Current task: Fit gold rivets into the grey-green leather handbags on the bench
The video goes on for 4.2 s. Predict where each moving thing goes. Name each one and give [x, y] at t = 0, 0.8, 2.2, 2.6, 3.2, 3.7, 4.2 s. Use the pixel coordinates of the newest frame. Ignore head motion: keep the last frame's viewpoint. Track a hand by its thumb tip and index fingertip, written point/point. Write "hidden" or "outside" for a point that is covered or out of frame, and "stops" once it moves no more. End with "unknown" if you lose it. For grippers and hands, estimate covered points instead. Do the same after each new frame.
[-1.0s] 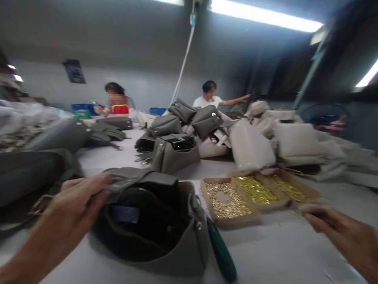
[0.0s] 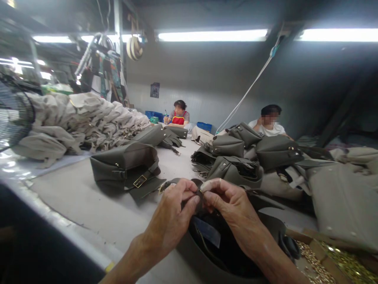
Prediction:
grey-green leather handbag: [227, 237] [235, 239] [240, 261] [238, 245] stops
left hand: [196, 196]/[197, 194] [193, 201]/[200, 197] [185, 200]/[185, 193] [189, 191]/[188, 189] [188, 191]/[188, 191] stops
right hand: [203, 194]/[201, 195] [200, 192]/[200, 196] [201, 197]/[203, 198] [199, 206]/[201, 208] [195, 205]/[195, 208] [194, 204]/[193, 207] [194, 203]/[199, 208]

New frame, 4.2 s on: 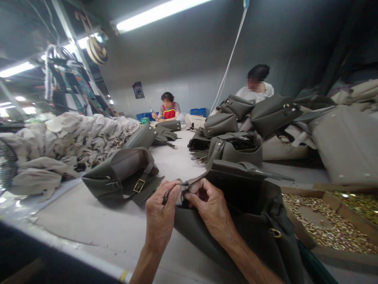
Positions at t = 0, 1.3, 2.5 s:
grey-green leather handbag: [239, 225] [202, 221] [221, 235]
left hand: [178, 187]/[181, 184] [185, 153]/[184, 147] unknown
right hand: [187, 194]/[193, 197] [326, 175]/[303, 174] [239, 185]/[230, 158]

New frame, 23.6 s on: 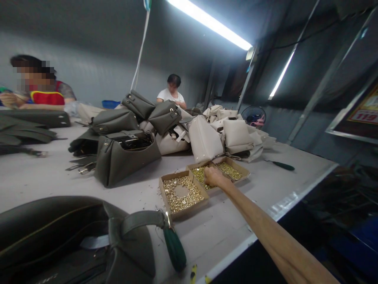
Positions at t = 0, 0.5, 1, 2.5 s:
right hand: [203, 180]/[206, 176] [203, 178]/[206, 176] [172, 162]/[175, 163] unknown

